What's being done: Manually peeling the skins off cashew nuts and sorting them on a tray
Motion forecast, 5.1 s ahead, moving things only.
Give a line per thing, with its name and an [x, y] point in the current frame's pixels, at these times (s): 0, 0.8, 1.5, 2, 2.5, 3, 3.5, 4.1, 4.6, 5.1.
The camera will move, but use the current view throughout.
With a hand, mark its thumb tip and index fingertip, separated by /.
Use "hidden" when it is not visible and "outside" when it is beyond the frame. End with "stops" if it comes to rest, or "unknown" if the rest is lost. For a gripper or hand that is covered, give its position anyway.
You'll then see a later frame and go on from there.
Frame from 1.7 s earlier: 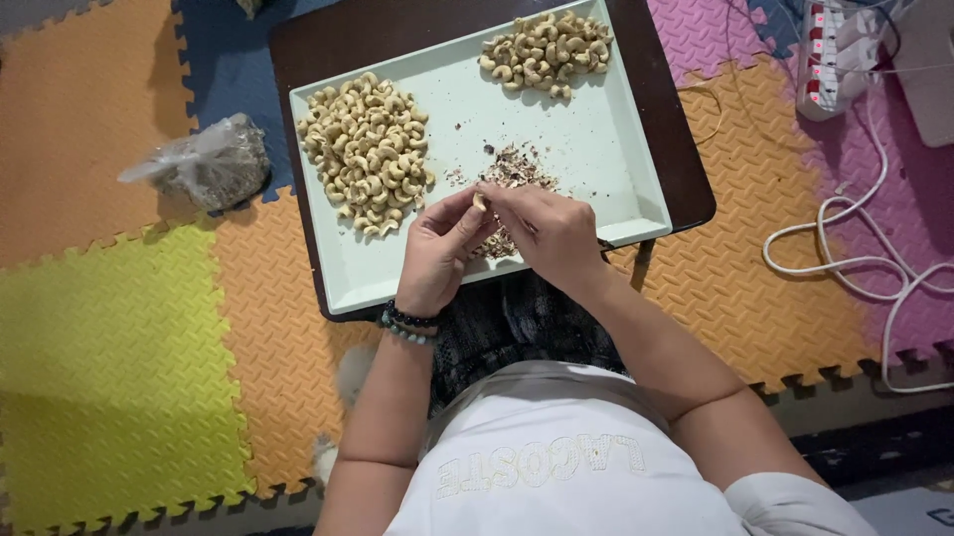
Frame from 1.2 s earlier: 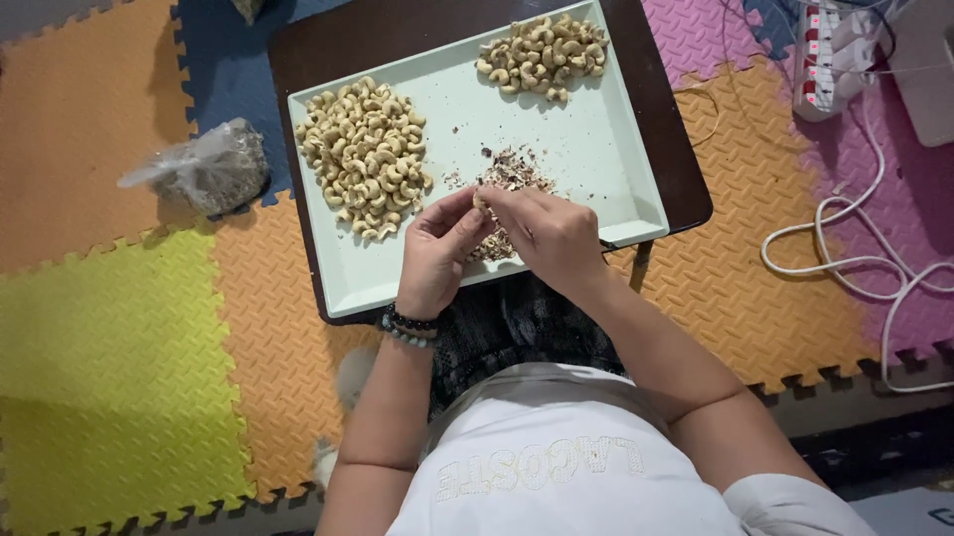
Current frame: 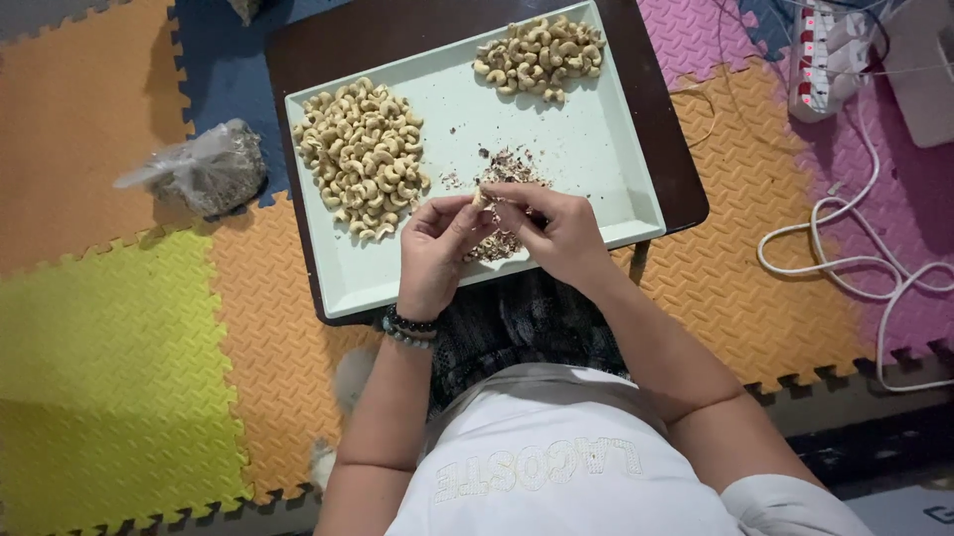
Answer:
small black-handled knife: [534, 217] [612, 243] [613, 243] [535, 224] [621, 245] [623, 242] [629, 232] [536, 227] [617, 243] [617, 244]
left hand: [470, 208]/[471, 199] [480, 214]/[467, 189] [490, 217]/[475, 185] stops
right hand: [501, 212]/[487, 189] [495, 213]/[480, 197] [496, 207]/[479, 190] [503, 210]/[485, 197] [505, 219]/[489, 206] [505, 220]/[490, 210] [503, 223]/[489, 211] [504, 215]/[488, 200] stops

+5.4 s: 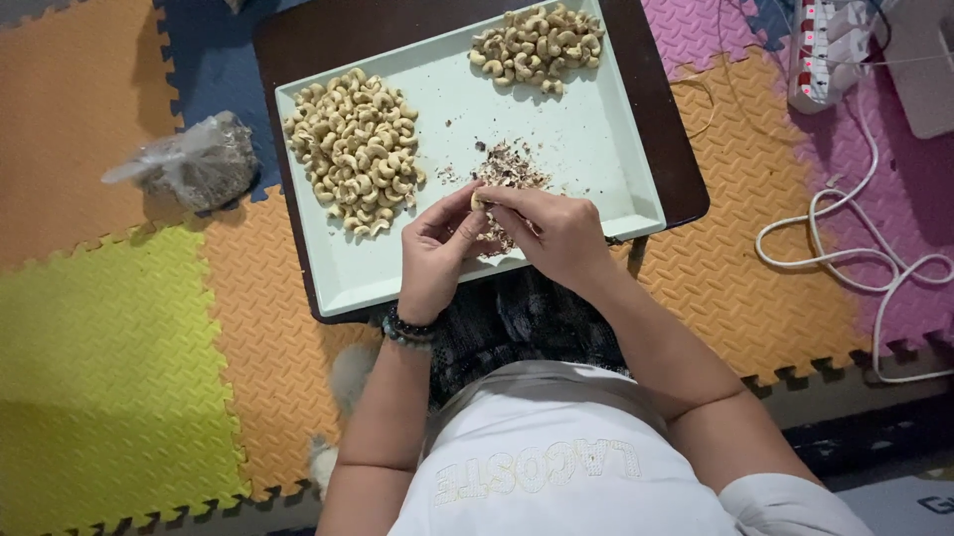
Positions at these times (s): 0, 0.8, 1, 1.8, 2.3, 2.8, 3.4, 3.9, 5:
small black-handled knife: [613, 241] [530, 220] [528, 220] [610, 229] [650, 187] [692, 67] [532, 179] [530, 213] [612, 218]
cashew nut: [475, 201] [473, 196] [475, 197] [475, 193] [457, 178] [412, 169] hidden hidden hidden
left hand: [483, 213]/[477, 183] [475, 207]/[474, 179] [474, 209]/[476, 183] [473, 202]/[471, 182] [460, 193]/[455, 171] [404, 187]/[400, 153] [466, 195]/[465, 171] [462, 199]/[464, 178] [462, 199]/[467, 186]
right hand: [497, 204]/[481, 193] [493, 212]/[478, 185] [494, 210]/[476, 186] [491, 199]/[476, 181] [529, 152]/[517, 119] [593, 36]/outside [509, 185]/[497, 116] [494, 214]/[475, 184] [491, 202]/[469, 187]

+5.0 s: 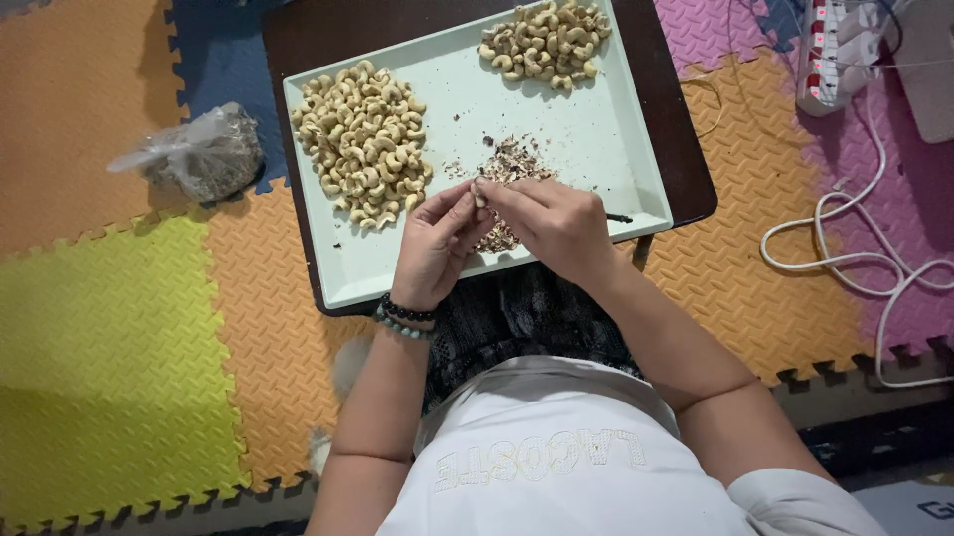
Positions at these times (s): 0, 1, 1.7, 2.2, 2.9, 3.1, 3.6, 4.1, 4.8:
small black-handled knife: [617, 217] [537, 207] [615, 234] [622, 236] [629, 230] stops
left hand: [468, 197]/[473, 184] [477, 198]/[478, 186] [488, 208]/[475, 191] [490, 212]/[477, 198] [494, 213]/[482, 199] [494, 209]/[474, 182] [501, 216]/[483, 187] stops
right hand: [498, 199]/[476, 184] [500, 200]/[482, 178] [499, 198]/[486, 180] [501, 202]/[486, 188] [510, 194]/[497, 187] [508, 196]/[494, 186] [510, 194]/[497, 186] [508, 199]/[494, 191] [508, 210]/[497, 201]

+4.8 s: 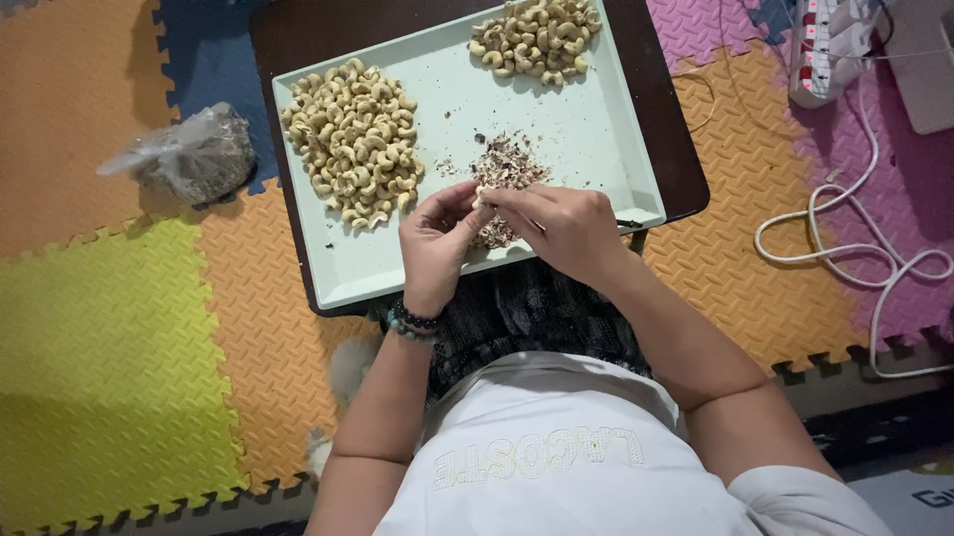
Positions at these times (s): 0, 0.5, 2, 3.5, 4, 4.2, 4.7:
small black-handled knife: [629, 223] [631, 221] [634, 220] [541, 78] [511, 205] [512, 212] [515, 218]
cashew nut: hidden hidden hidden [515, 105] [459, 194] stops
left hand: [497, 209]/[474, 184] [498, 211]/[475, 186] [498, 215]/[478, 188] [431, 181]/[417, 150] [454, 211]/[446, 194] [456, 209]/[449, 196] [460, 212]/[454, 184]
right hand: [502, 207]/[492, 198] [505, 200]/[492, 190] [509, 201]/[492, 193] [519, 93]/[509, 18] [489, 204]/[466, 178] [479, 208]/[459, 176] [483, 217]/[466, 195]

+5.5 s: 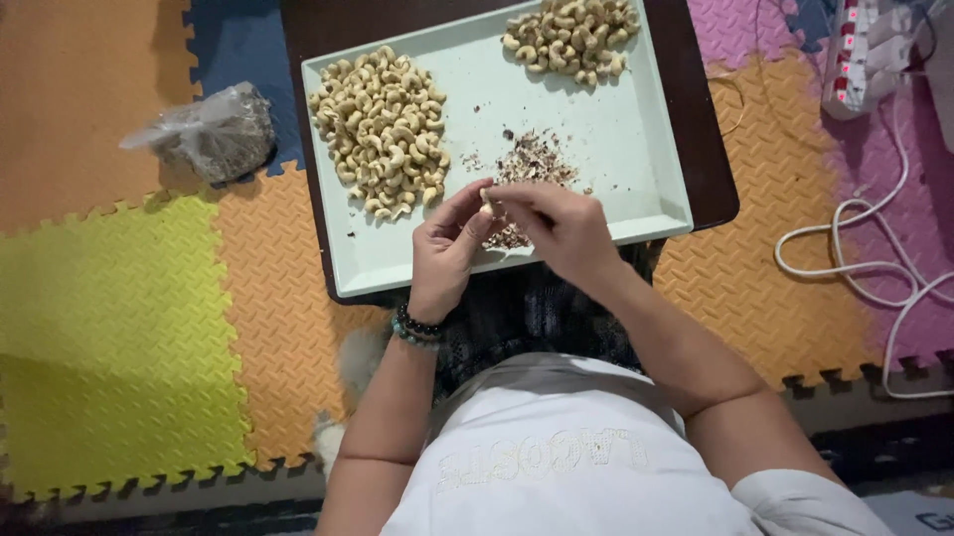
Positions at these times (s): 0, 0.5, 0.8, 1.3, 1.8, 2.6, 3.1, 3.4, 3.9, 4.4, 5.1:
small black-handled knife: [543, 217] [535, 223] [544, 214] [627, 230] [630, 237] [628, 231] [630, 231] [629, 232] [637, 228] [643, 228] [642, 234]
left hand: [488, 213]/[484, 180] [484, 210]/[485, 179] [483, 211]/[479, 182] [487, 216]/[485, 189] [488, 214]/[481, 182] [495, 217]/[483, 192] [491, 214]/[474, 188] [496, 214]/[480, 187] [496, 211]/[480, 192] [501, 212]/[485, 197] [502, 213]/[486, 206]

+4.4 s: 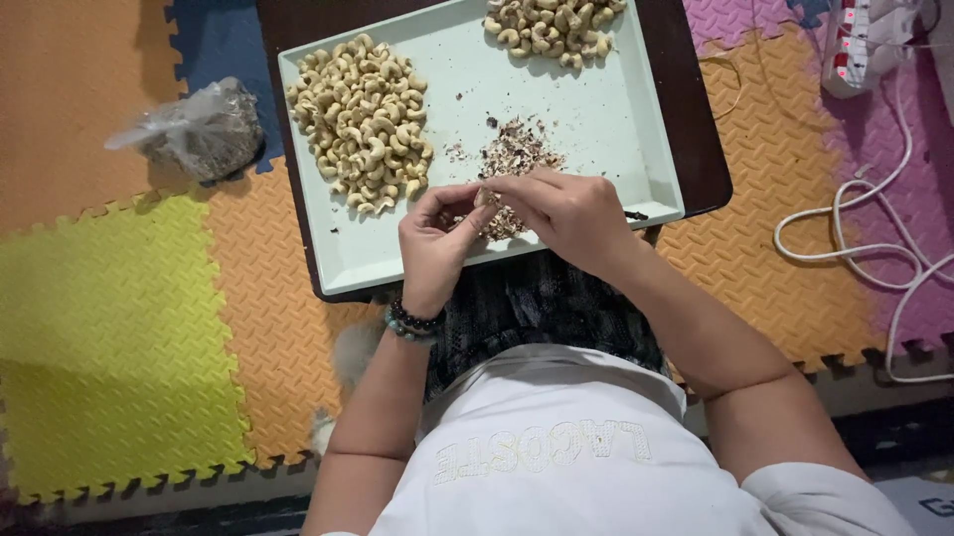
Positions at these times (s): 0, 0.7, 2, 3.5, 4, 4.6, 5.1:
small black-handled knife: [635, 216] [634, 223] [547, 199] [548, 208] [548, 200] [627, 242] [627, 240]

